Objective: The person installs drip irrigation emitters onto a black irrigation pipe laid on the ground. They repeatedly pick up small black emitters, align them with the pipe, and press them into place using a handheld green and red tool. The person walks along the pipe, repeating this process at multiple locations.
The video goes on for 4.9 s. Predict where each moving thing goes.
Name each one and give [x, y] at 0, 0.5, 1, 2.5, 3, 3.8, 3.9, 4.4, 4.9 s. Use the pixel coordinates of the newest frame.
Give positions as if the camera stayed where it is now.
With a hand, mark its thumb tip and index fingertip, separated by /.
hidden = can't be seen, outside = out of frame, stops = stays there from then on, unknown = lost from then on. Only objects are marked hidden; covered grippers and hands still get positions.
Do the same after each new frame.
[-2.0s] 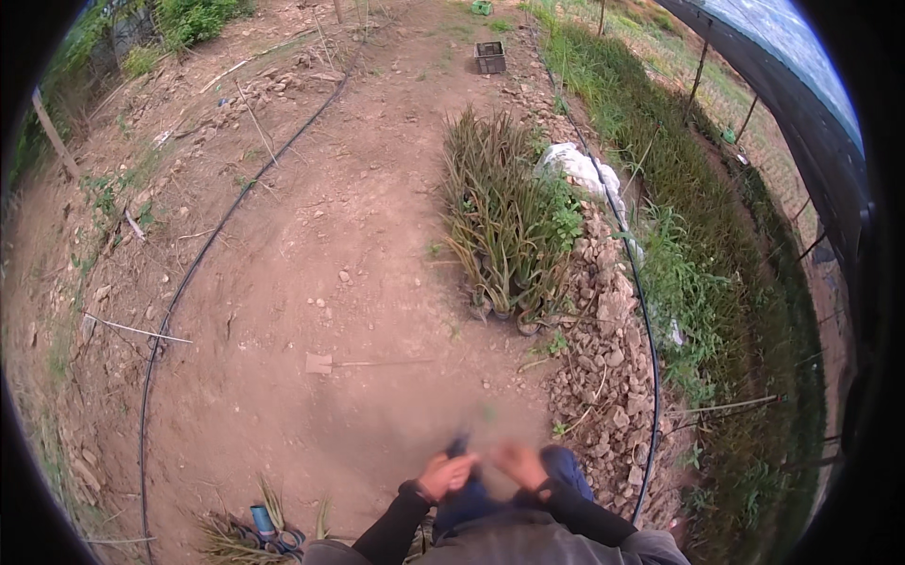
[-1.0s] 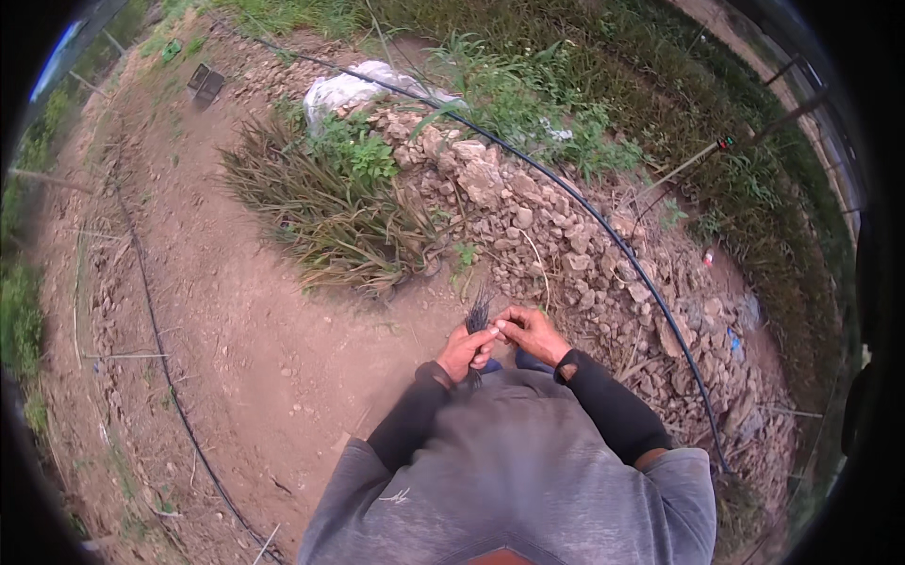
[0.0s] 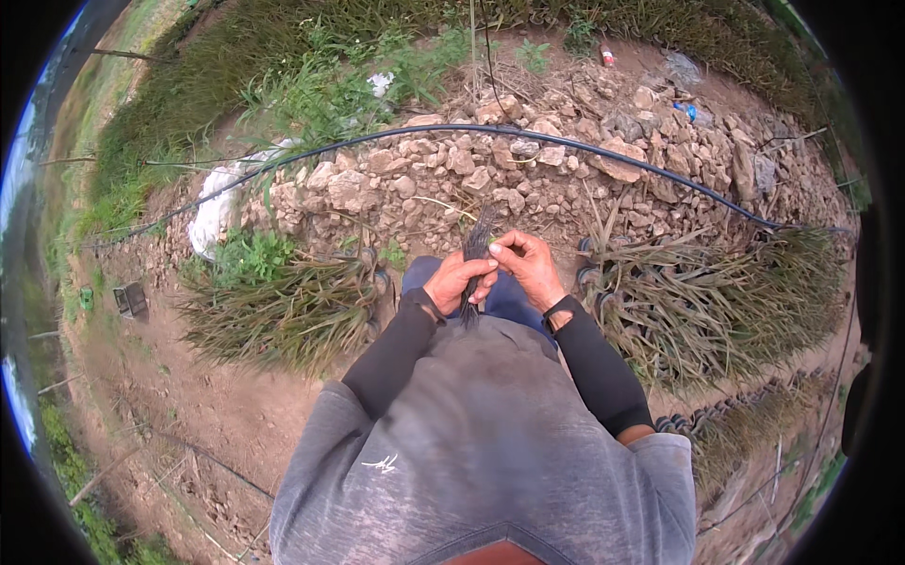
bundle of dark wire ties: [474, 266] [451, 201] [418, 74] [449, 12] [452, 11] [452, 15] [451, 15] stops
green and red sprinkler on stake: [478, 40] [478, 40] [478, 40] [498, 24] stops
single thin wire tie: hidden [513, 170] [494, 78] [470, 8] stops
left hand: [492, 262]/[495, 268] [477, 198]/[483, 209] [437, 69]/[440, 80] [467, 3]/[468, 6] stops
right hand: [495, 247]/[496, 251] [521, 174]/[519, 166] [509, 76]/[512, 78] [473, 11]/[476, 8] [468, 8]/[475, 4] [485, 10]/[481, 10] [486, 10]/[482, 11] [483, 4]/[479, 8] outside

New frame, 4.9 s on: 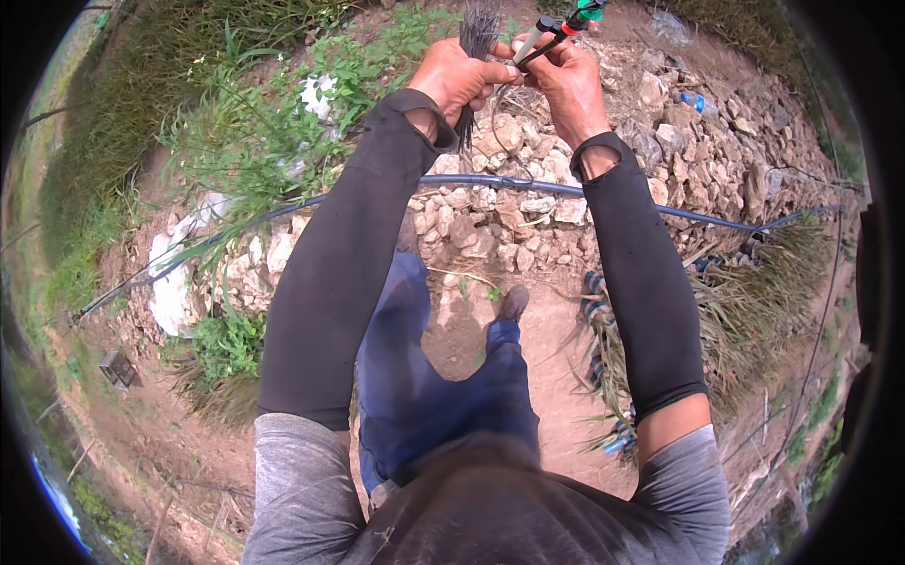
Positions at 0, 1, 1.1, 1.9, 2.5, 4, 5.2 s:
bundle of dark wire ties: [472, 71] [474, 97] [474, 97] [451, 87] [452, 79] [476, 95] [459, 78]
green and red sprinkler on stake: [529, 52] [521, 52] [522, 51] [513, 48] [518, 46] [542, 50] [547, 47]
single thin wire tie: [519, 71] [520, 66] [521, 66] [499, 68] [501, 73] [521, 74] [506, 79]
left hand: [516, 74]/[509, 57] [503, 68]/[500, 63] [502, 67]/[499, 62] [489, 66]/[492, 63] [495, 67]/[498, 66] [504, 60]/[514, 77] [490, 55]/[494, 68]
right hand: [525, 49]/[515, 44] [540, 69]/[538, 54] [544, 72]/[545, 56] [504, 68]/[499, 71] [512, 68]/[507, 73] [537, 74]/[528, 81] [521, 80]/[516, 83]

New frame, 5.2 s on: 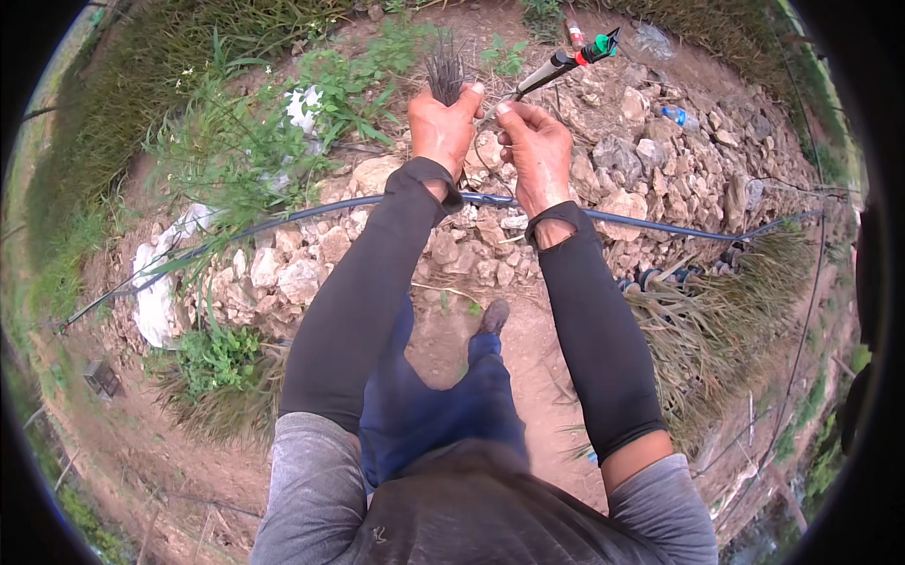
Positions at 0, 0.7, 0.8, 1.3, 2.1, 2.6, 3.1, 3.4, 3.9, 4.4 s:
bundle of dark wire ties: [447, 106] [462, 112] [464, 109] [472, 81] [459, 99] [465, 98] [450, 117] [347, 232] [299, 358] [317, 364]
green and red sprinkler on stake: [534, 81] [529, 66] [533, 67] [527, 65] [511, 63] [517, 60] [513, 70] [518, 81] [516, 93] [499, 99]
single thin wire tie: [492, 107] [499, 87] [502, 89] [508, 84] hidden hidden hidden hidden hidden hidden
left hand: [478, 84]/[481, 96] [493, 89]/[494, 91] [495, 88]/[494, 90] [506, 69]/[501, 69] [483, 67]/[489, 71] [491, 69]/[488, 72] [468, 79]/[469, 74] [349, 197]/[356, 187] [288, 340]/[294, 330] [303, 345]/[311, 335]
right hand: [507, 108]/[502, 111] [504, 82]/[503, 95] [504, 85]/[505, 97] [521, 92]/[527, 86] [500, 87]/[504, 72] [505, 81]/[513, 78] [505, 90]/[518, 90] [512, 85]/[528, 84] [526, 89]/[539, 89] [530, 62]/[538, 52]

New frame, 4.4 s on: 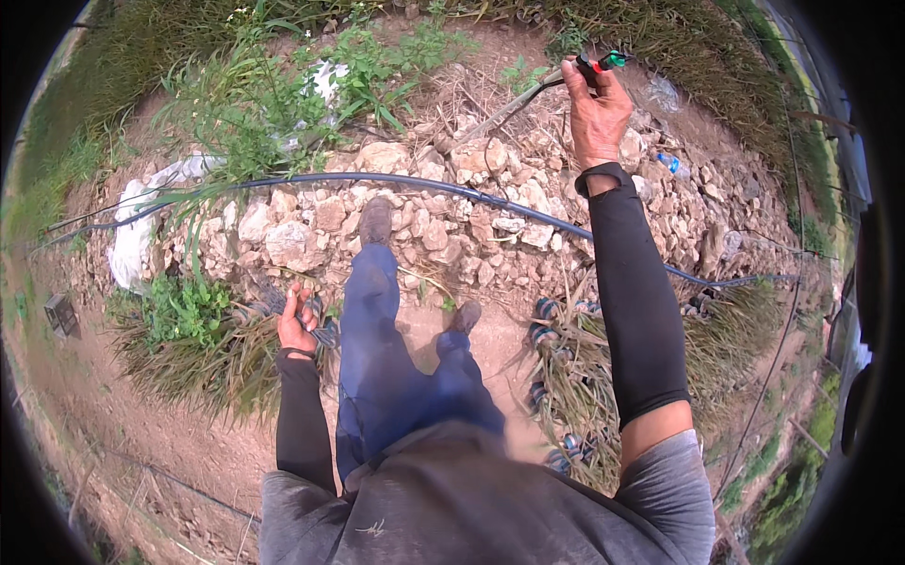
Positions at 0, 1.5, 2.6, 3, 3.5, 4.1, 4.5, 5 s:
bundle of dark wire ties: [297, 316] [301, 308] [382, 254] [379, 245] [380, 246] [379, 224] [380, 253] [352, 337]
green and red sprinkler on stake: [534, 92] [529, 115] [544, 135] [540, 122] [556, 137] [528, 116] [514, 99] [514, 99]
left hand: [288, 294]/[296, 287] [303, 284]/[307, 282] [388, 233]/[398, 233] [381, 222]/[393, 221] [384, 225]/[394, 224] [385, 199]/[397, 196] [379, 232]/[389, 228] [340, 310]/[351, 308]
right hand: [566, 69]/[572, 64] [509, 120]/[517, 116] [516, 148]/[521, 146] [510, 138]/[513, 131] [512, 142]/[520, 147] [496, 126]/[495, 133] [540, 98]/[535, 107] [527, 360]/[525, 363]

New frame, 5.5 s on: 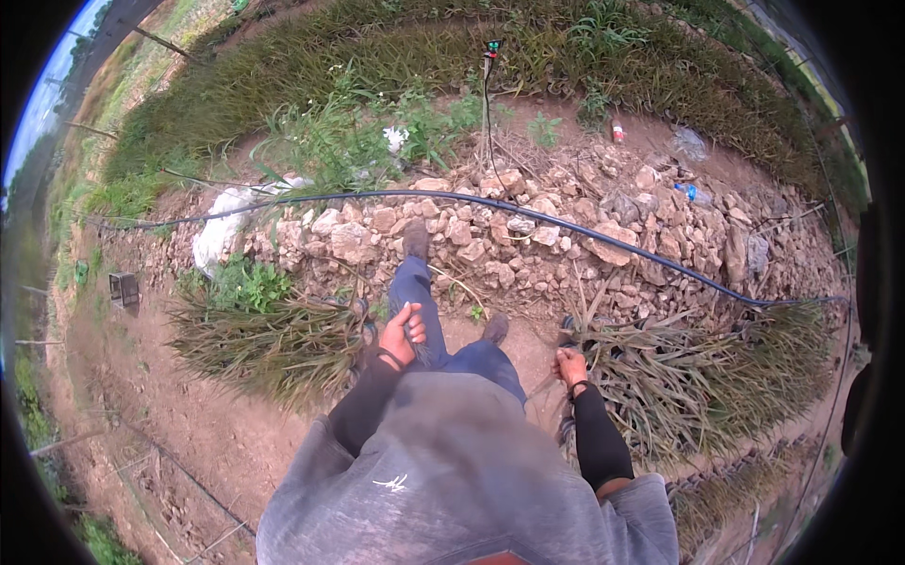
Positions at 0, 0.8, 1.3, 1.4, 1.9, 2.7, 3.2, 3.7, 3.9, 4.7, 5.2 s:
bundle of dark wire ties: [403, 332] [395, 380] [325, 455] [320, 468] [325, 490] [300, 505] [291, 513] [255, 504] [234, 494] [169, 441] [145, 412]
left hand: [406, 303]/[416, 308] [396, 362]/[405, 361] [311, 447]/[314, 440] [308, 461]/[309, 455] [309, 488]/[310, 481] [290, 499]/[292, 495] [281, 507]/[281, 504] [249, 501]/[248, 498] [229, 490]/[228, 488] [165, 436]/[166, 434] [143, 407]/[142, 409]
right hand: [559, 350]/[554, 353] [546, 370]/[544, 371] [331, 455]/[337, 451] [327, 468]/[330, 462] [312, 494]/[310, 488] [289, 511]/[290, 506] [263, 524]/[265, 521] [230, 506]/[232, 504] [214, 494]/[216, 494] [162, 432]/[164, 431] [129, 384]/[132, 383]

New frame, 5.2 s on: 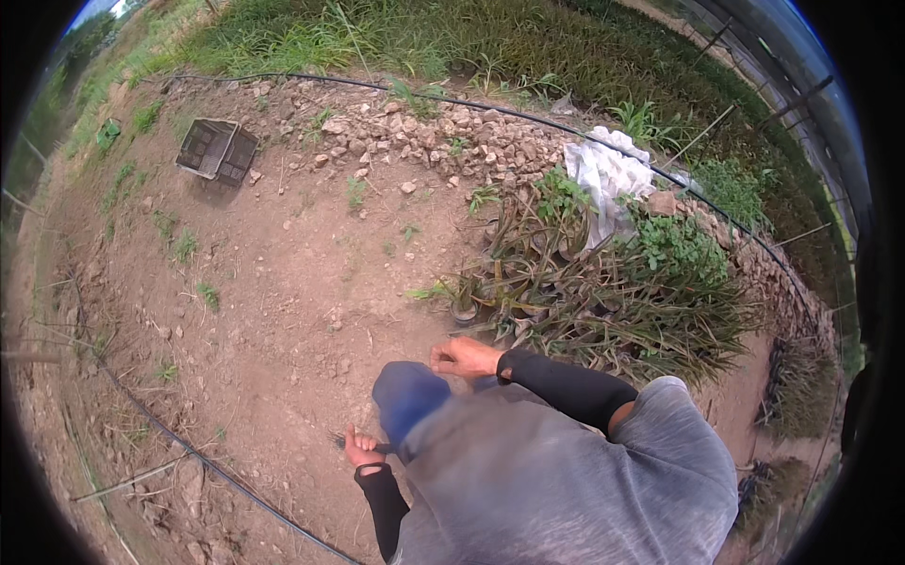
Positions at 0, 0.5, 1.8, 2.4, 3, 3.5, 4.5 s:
bundle of dark wire ties: [363, 445] [267, 251] [490, 58] [569, 36] [640, 47] [714, 87] [710, 108]
single thin wire tie: hidden [390, 238] [622, 119] [678, 107] [726, 139] [731, 127] [722, 119]
left hand: [343, 429]/[351, 436] [265, 230]/[274, 230] [503, 55]/[507, 60] [578, 36]/[582, 42] [648, 52]/[648, 57] [719, 95]/[716, 97] [713, 112]/[708, 110]
right hand: [437, 369]/[439, 362] [387, 240]/[393, 244] [625, 119]/[622, 121] [679, 106]/[678, 109] [727, 138]/[728, 142] [734, 132]/[734, 132] [724, 125]/[725, 123]

